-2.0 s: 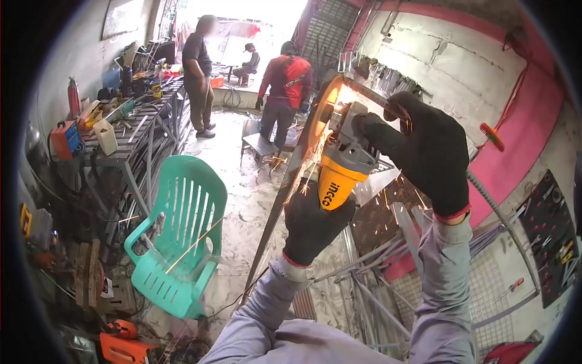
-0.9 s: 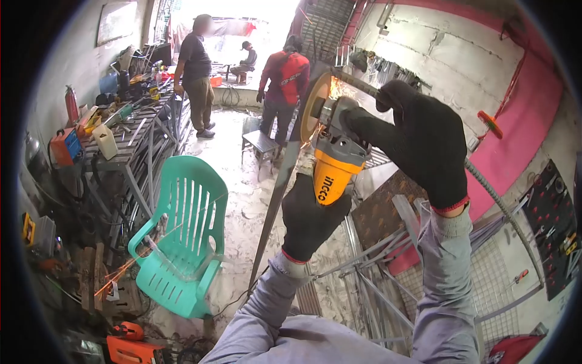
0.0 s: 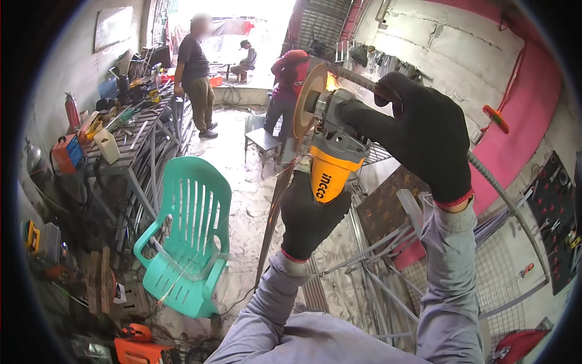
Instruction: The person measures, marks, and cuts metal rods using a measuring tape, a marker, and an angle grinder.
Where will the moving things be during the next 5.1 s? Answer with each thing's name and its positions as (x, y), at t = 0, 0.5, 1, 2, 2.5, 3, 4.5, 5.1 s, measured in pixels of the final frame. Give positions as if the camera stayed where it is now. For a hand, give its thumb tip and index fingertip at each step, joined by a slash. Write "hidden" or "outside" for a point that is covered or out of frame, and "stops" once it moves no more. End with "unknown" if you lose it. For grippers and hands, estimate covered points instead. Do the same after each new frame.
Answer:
orange angle grinder: (335, 155) (335, 153) (335, 153) (306, 184) (244, 199) (249, 205) (325, 167) (336, 154)
metal frame with rebar crossbar: (485, 173) (485, 172) (487, 174) (502, 193) (460, 136) (457, 128) (474, 159) (470, 151)
left hand: (345, 190)/(324, 181) (344, 193)/(321, 182) (345, 193)/(320, 181) (325, 222)/(299, 208) (270, 238)/(244, 216) (268, 243)/(246, 222) (319, 202)/(300, 175) (333, 191)/(310, 178)
right hand: (349, 114)/(389, 98) (349, 116)/(387, 104) (354, 115)/(393, 105) (409, 115)/(411, 94) (529, 234)/(529, 236) (534, 243)/(533, 255) (361, 86)/(379, 85) (340, 94)/(376, 90)

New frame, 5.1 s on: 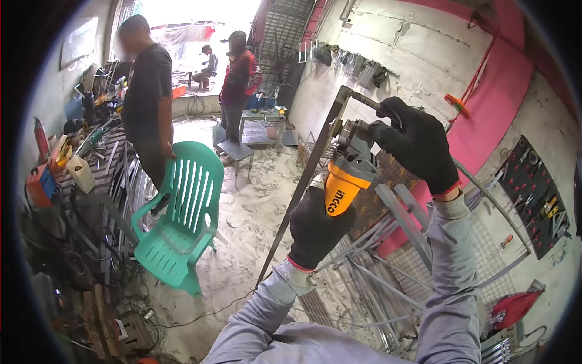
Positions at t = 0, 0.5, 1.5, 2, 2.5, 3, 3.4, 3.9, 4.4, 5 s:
left hand: (347, 206)/(327, 197) (349, 201)/(329, 194) (354, 196)/(332, 187) (354, 198)/(331, 180) (355, 195)/(333, 182) (355, 200)/(331, 183) (354, 199)/(330, 181) (355, 200)/(331, 187) stops

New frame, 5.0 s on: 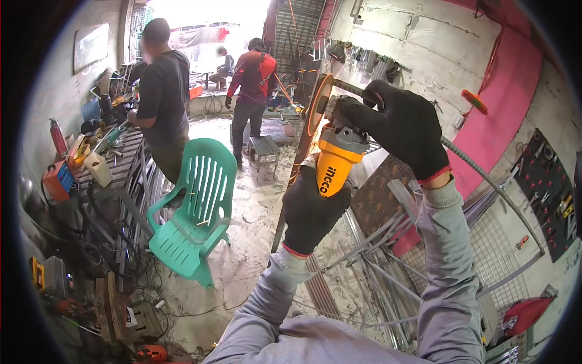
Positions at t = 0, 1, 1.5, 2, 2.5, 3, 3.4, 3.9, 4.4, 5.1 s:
orange angle grinder: (339, 152) (337, 152) (337, 152) (337, 153) (337, 153) (337, 153) (336, 153) (332, 158) (271, 190) (196, 229)
metal frame with rebar crossbar: (461, 155) (460, 155) (461, 156) (462, 154) (461, 154) (461, 155) (462, 155) (459, 157) (467, 164) (414, 122)
left hand: (346, 188)/(319, 177) (343, 190)/(318, 177) (340, 192)/(316, 169) (340, 192)/(316, 174) (341, 193)/(316, 178) (341, 193)/(316, 178) (338, 191)/(316, 182) (338, 196)/(315, 182) (291, 223)/(270, 220) (219, 256)/(204, 246)
right hand: (347, 109)/(375, 108) (345, 112)/(376, 108) (346, 110)/(377, 109) (345, 112)/(376, 109) (345, 111)/(378, 109) (347, 112)/(378, 108) (347, 112)/(379, 110) (343, 118)/(376, 114) (378, 114)/(373, 101) (452, 150)/(463, 121)

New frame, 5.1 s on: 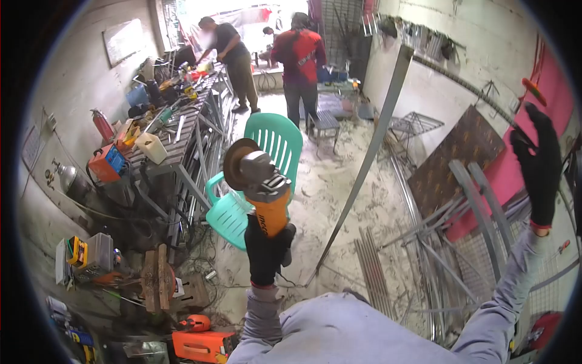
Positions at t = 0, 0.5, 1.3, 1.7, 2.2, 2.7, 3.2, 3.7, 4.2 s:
orange angle grinder: (267, 198) (249, 211) (251, 223) (262, 225) (259, 227) (253, 218) (267, 223) (273, 222) (269, 229)
metal frame with rebar crossbar: (486, 100) (356, 212) (359, 206) (348, 195) (348, 195) (491, 117) (310, 199) (312, 193) (343, 190)
left hand: (290, 226)/(274, 215) (266, 230)/(257, 219) (264, 238)/(261, 234) (275, 246)/(272, 241) (275, 246)/(268, 239) (270, 236)/(263, 228) (285, 241)/(284, 238) (291, 239)/(285, 236) (289, 247)/(281, 243)
right hand: (519, 133)/(528, 105) (550, 173)/(564, 162) (530, 264)/(535, 252) (438, 250)/(436, 245) (541, 266)/(545, 266) unknown

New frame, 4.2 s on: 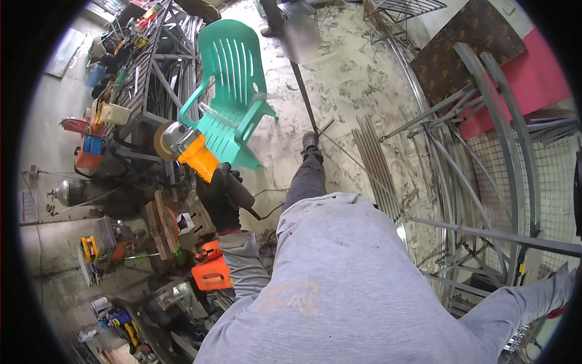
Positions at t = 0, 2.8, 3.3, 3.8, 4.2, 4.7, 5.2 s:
orange angle grinder: (198, 157) hidden (215, 159) (234, 159) (274, 179) (337, 221) (340, 211)
metal frame with rebar crossbar: (299, 80) hidden (381, 231) hidden hidden hidden hidden

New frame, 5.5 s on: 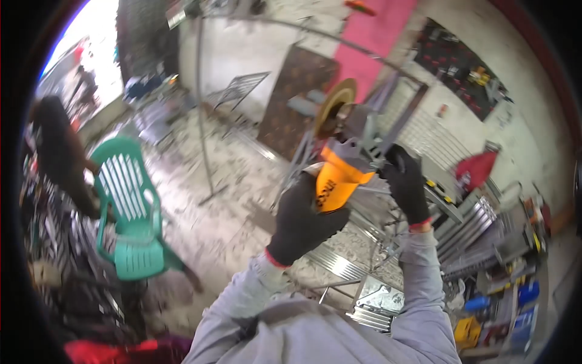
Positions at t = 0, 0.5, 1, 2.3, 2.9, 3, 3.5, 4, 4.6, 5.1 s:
orange angle grinder: (344, 164) (389, 154) (397, 152) (398, 151) (398, 151) (398, 151) (402, 149) (399, 154) (401, 152) (402, 150)
left hand: (346, 208)/(330, 172) (384, 188)/(369, 152) (386, 184)/(373, 150) (385, 185)/(373, 155) (389, 184)/(377, 155) (388, 185)/(376, 156) (391, 185)/(379, 152) (387, 189)/(376, 161) (387, 186)/(378, 157) (390, 184)/(380, 152)
right hand: (389, 162)/(383, 150) (453, 97)/(444, 91) (433, 87)/(429, 87) stops

